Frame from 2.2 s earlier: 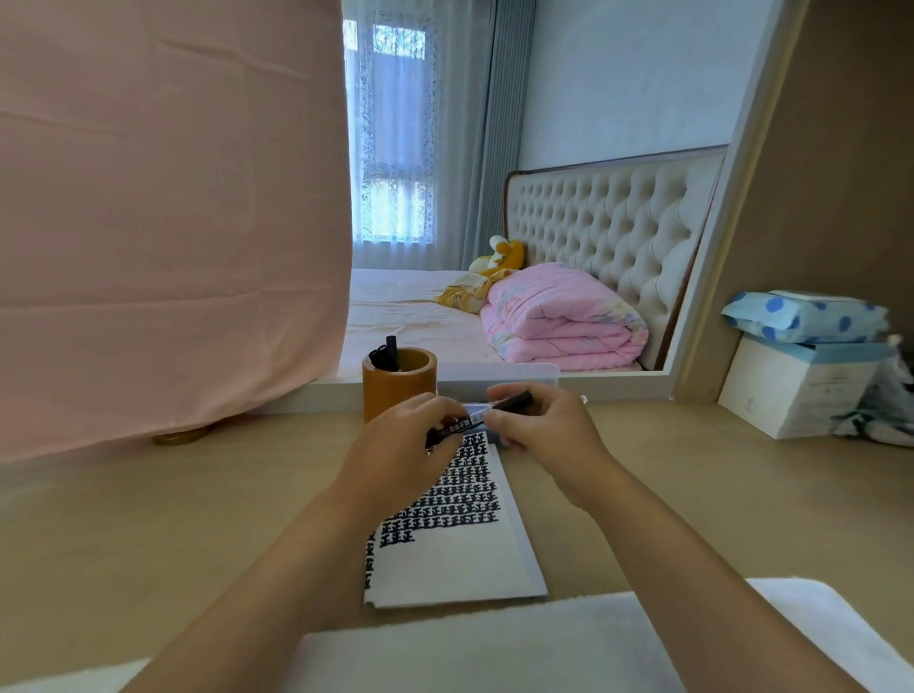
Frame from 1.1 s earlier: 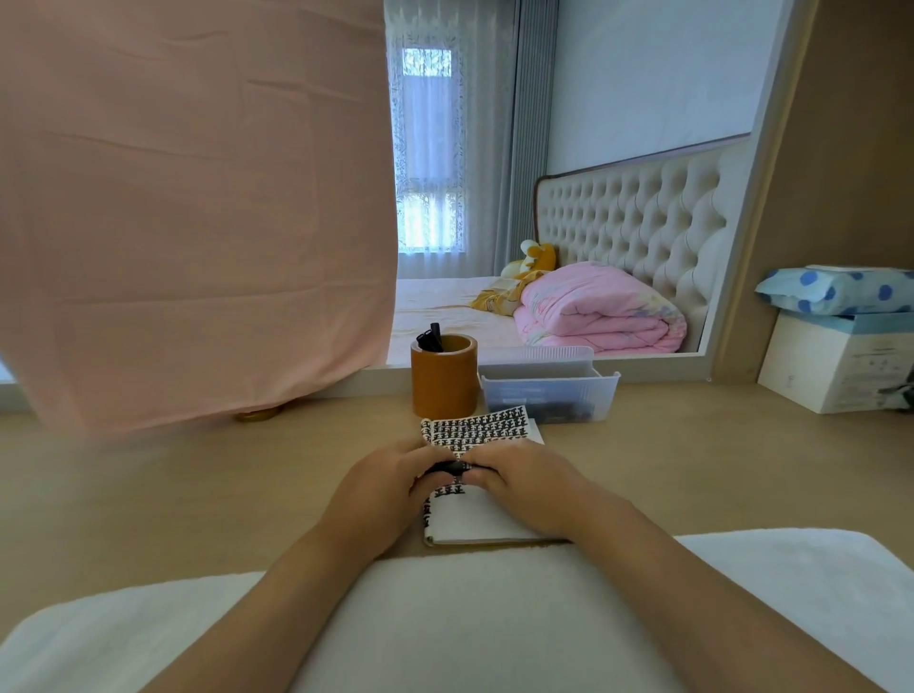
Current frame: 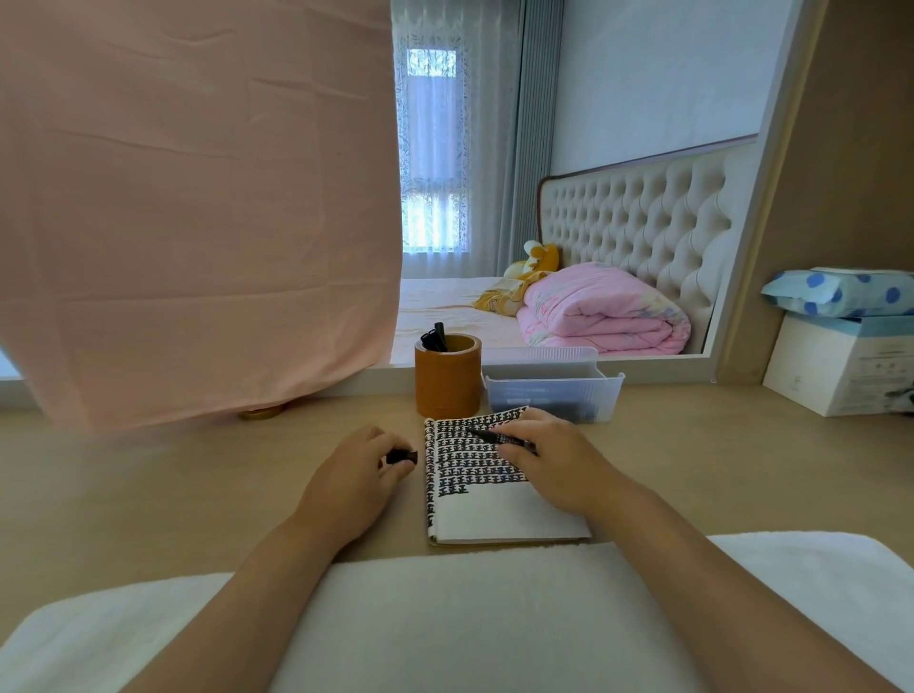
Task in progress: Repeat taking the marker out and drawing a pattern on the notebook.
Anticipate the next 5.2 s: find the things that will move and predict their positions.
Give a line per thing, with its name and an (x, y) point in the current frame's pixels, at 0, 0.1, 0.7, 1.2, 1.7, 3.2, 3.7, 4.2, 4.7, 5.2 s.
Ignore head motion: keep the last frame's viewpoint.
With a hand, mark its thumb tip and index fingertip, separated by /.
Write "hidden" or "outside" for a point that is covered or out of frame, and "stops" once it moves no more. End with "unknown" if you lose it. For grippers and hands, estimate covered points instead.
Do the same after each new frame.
black marker: (503, 440) (503, 433) (523, 430) (517, 459) (517, 463) (524, 441) (521, 448) (483, 445) (459, 454) (458, 437)
left hand: (411, 456)/(416, 451) (414, 464)/(418, 454) (457, 495)/(461, 485) (470, 524)/(471, 501) (470, 526)/(469, 502) (429, 458)/(439, 450) (411, 459)/(416, 451) (426, 460)/(436, 446) (432, 454)/(442, 463) (446, 435)/(457, 429)
right hand: (498, 442)/(484, 421) (503, 437)/(484, 402) (491, 427)/(481, 432) (478, 469)/(490, 470) (479, 472)/(491, 471) (486, 446)/(483, 436) (512, 423)/(494, 427) (485, 445)/(472, 425) (468, 458)/(456, 433) (464, 438)/(449, 424)

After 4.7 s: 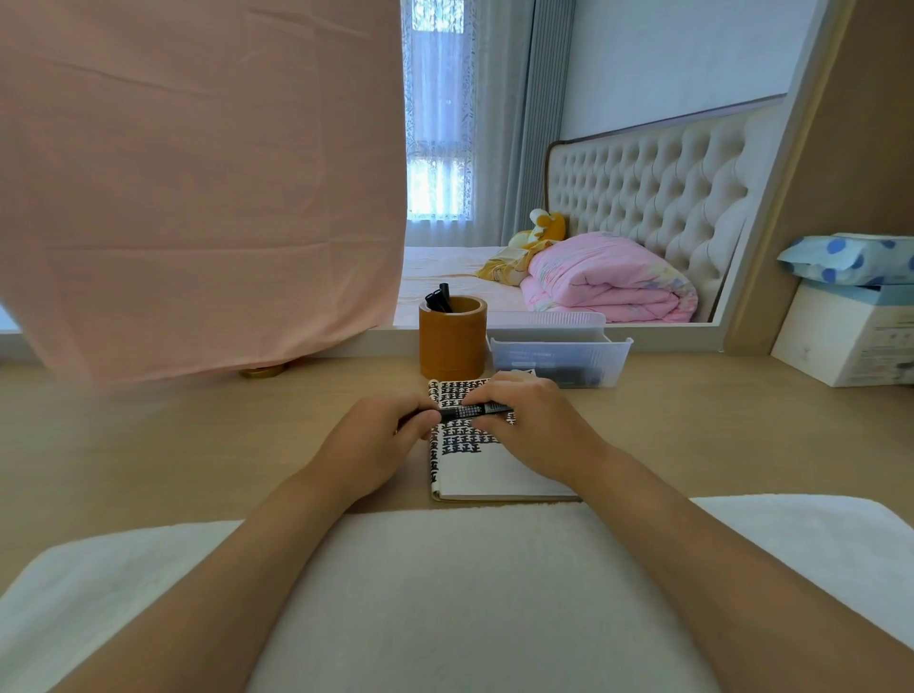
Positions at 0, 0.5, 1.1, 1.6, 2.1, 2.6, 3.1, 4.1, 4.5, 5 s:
black marker: (463, 413) (463, 396) (493, 273) (449, 296) (450, 301) hidden hidden hidden hidden hidden
black marker: hidden hidden hidden hidden hidden (529, 312) (545, 351) (488, 406) stops
left hand: (436, 413)/(445, 421) (450, 393)/(462, 388) (452, 317)/(409, 290) (457, 330)/(426, 294) (463, 334)/(439, 300) (463, 299)/(453, 277) (533, 361)/(532, 346) (476, 414)/(480, 393) (470, 405)/(475, 395) (465, 399)/(467, 397)
right hand: (472, 417)/(460, 392) (468, 397)/(453, 383) (489, 268)/(489, 259) (465, 296)/(457, 285) (532, 349)/(517, 351) (536, 311)/(524, 315) (542, 355)/(550, 332) (484, 410)/(482, 418) (488, 406)/(475, 398) (480, 402)/(469, 395)

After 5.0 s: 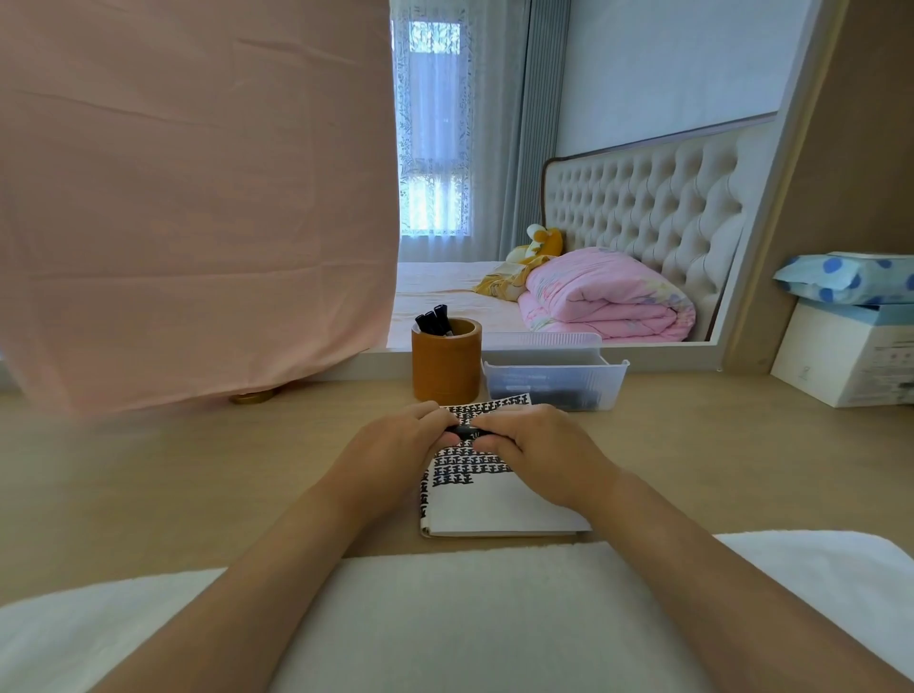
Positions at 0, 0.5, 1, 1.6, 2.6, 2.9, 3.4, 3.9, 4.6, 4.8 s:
black marker: (477, 432) (505, 434) (512, 431) (528, 438) (522, 456) (524, 453) (524, 454) (530, 415) (490, 437) (470, 442)
left hand: (457, 429)/(459, 425) (425, 424)/(429, 413) (415, 440)/(414, 439) (465, 506)/(473, 488) (463, 507)/(473, 490) (464, 507)/(474, 488) (464, 505)/(474, 489) (409, 446)/(422, 422) (420, 454)/(424, 437) (421, 449)/(430, 436)
right hand: (473, 432)/(461, 423) (495, 429)/(486, 428) (520, 412)/(483, 393) (483, 448)/(487, 447) (476, 470)/(491, 471) (480, 470)/(493, 471) (478, 475)/(491, 474) (492, 424)/(481, 411) (486, 446)/(481, 424) (477, 446)/(465, 426)

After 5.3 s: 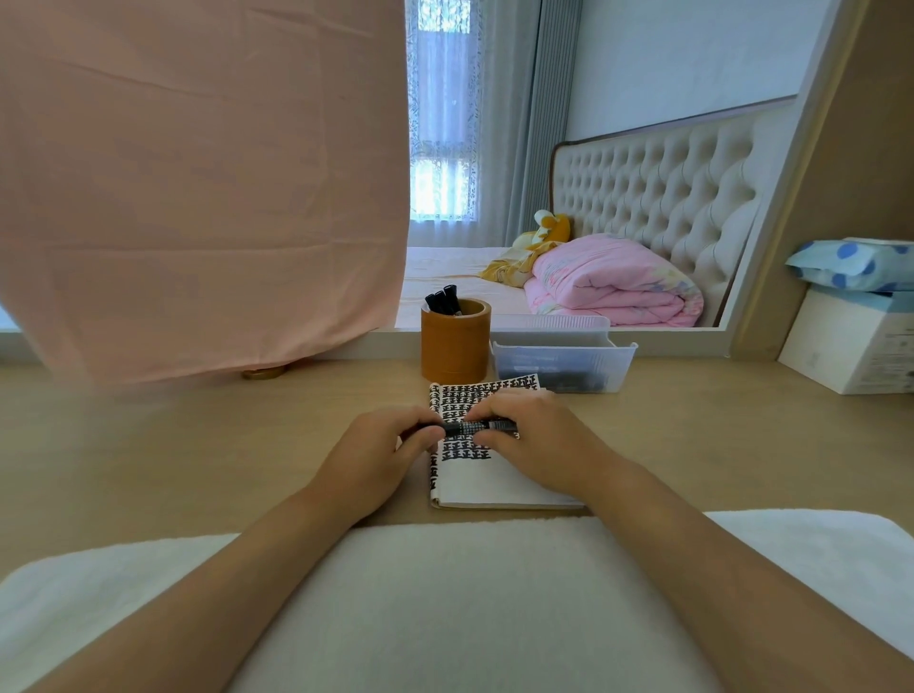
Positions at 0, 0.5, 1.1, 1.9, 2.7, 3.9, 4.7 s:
black marker: (466, 429) (465, 433) (512, 309) (460, 297) hidden hidden hidden
black marker: hidden hidden hidden hidden hidden (531, 299) (486, 411)
left hand: (441, 429)/(455, 424) (448, 430)/(462, 423) (444, 306)/(437, 277) (458, 290)/(456, 253) (485, 321)/(467, 275) (516, 317)/(514, 284) (467, 419)/(473, 403)
right hand: (473, 433)/(462, 412) (469, 431)/(465, 442) (509, 296)/(505, 291) (458, 307)/(459, 311) (507, 354)/(504, 363) (555, 286)/(555, 279) (491, 405)/(475, 388)

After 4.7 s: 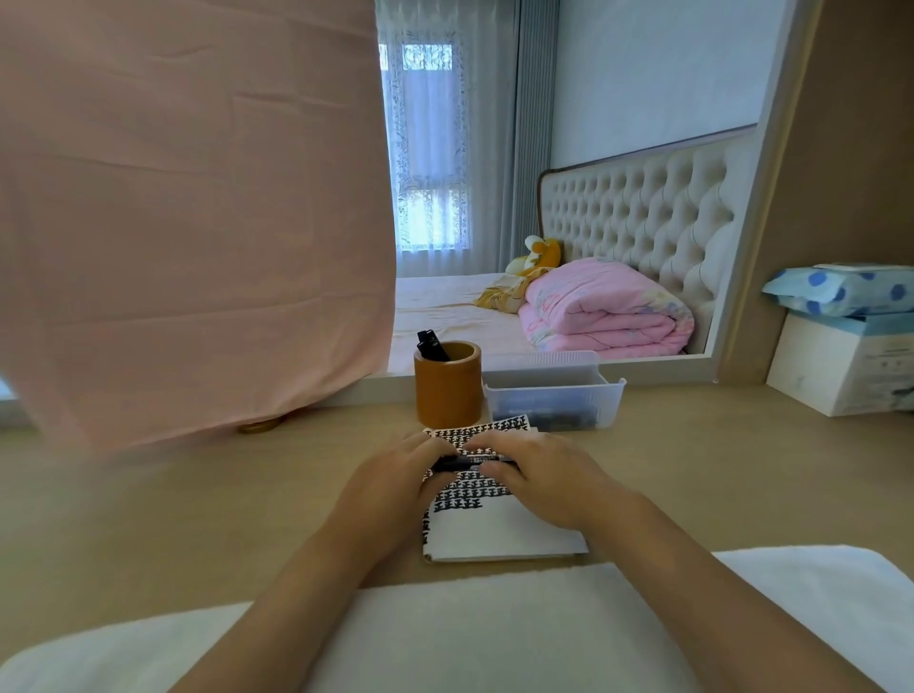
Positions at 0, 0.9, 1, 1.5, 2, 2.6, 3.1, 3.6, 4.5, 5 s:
black marker: (474, 462) (494, 460) (512, 456) (517, 457) (523, 463) (528, 475) (528, 479) (529, 477) (537, 442) (519, 459)
left hand: (456, 470)/(461, 454) (416, 456)/(422, 447) (394, 453)/(399, 441) (419, 472)/(416, 467) (471, 531)/(481, 517) (475, 543)/(484, 518) (475, 542)/(484, 519) (474, 541)/(483, 520) (414, 469)/(431, 445) (395, 469)/(400, 456)
right hand: (479, 455)/(463, 438) (493, 455)/(500, 475) (510, 451)/(503, 461) (520, 442)/(484, 430) (493, 463)/(483, 455) (487, 486)/(498, 487) (486, 493)/(500, 493) (487, 489)/(500, 492) (508, 450)/(491, 431) (519, 441)/(498, 447)

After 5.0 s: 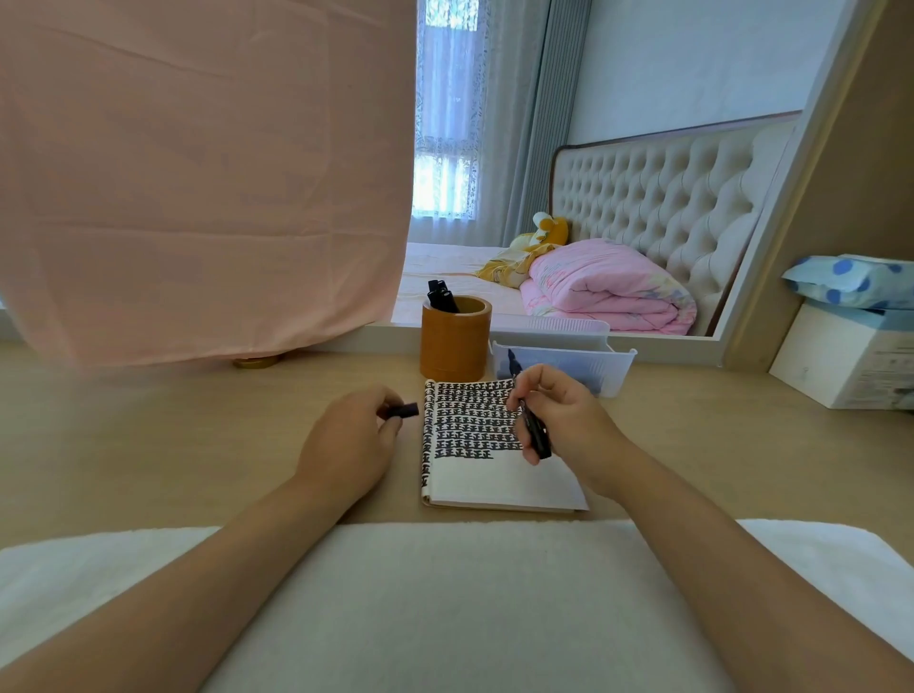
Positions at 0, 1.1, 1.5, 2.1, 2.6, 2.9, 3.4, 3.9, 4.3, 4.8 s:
black marker: (530, 410) (460, 422) (458, 423) (508, 310) (465, 270) (457, 297) (458, 300) (458, 300) hidden hidden
black marker: hidden hidden hidden hidden hidden hidden hidden (527, 342) (532, 315) (537, 377)
left hand: (397, 413)/(403, 401) (433, 422)/(447, 407) (437, 419)/(450, 412) (454, 330)/(425, 305) (462, 341)/(424, 301) (462, 337)/(430, 297) (472, 339)/(431, 298) (472, 339)/(431, 298) (474, 312)/(466, 285) (511, 377)/(519, 361)
right hand: (529, 394)/(509, 397) (477, 419)/(462, 403) (468, 421)/(451, 417) (505, 304)/(500, 296) (466, 269)/(463, 266) (461, 302)/(462, 302) (547, 349)/(533, 354) (522, 340)/(520, 338) (547, 329)/(545, 314) (541, 385)/(545, 373)

